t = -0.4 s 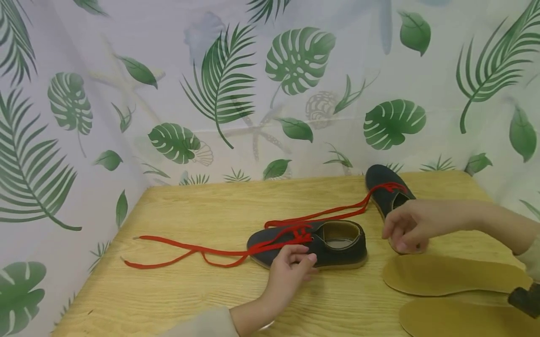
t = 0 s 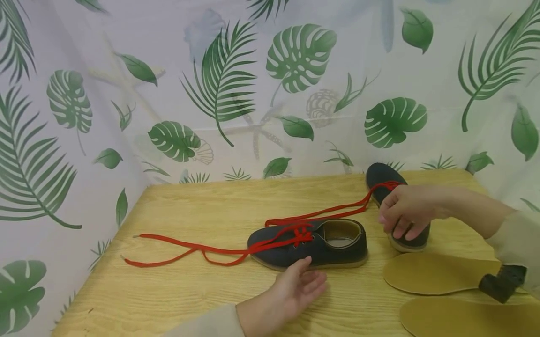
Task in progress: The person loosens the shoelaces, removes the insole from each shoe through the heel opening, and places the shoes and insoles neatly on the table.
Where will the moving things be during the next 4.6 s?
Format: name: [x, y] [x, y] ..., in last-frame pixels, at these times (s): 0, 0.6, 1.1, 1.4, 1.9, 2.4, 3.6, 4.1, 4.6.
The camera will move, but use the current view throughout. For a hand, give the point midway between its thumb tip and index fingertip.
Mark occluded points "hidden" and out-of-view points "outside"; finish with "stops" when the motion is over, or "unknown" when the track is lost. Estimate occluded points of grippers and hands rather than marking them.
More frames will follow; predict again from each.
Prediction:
navy shoe with red laces: [310, 243] [310, 243] [309, 244] [310, 244] [314, 234] [326, 221] [350, 210] stops
left hand: [316, 252] [338, 251] [340, 244] [341, 243] [336, 237] [331, 227] [343, 212] [346, 210] [336, 215]
right hand: [380, 219] [353, 211] [344, 216] [345, 219] [349, 217] [357, 217] [371, 217] [373, 214] [369, 211]

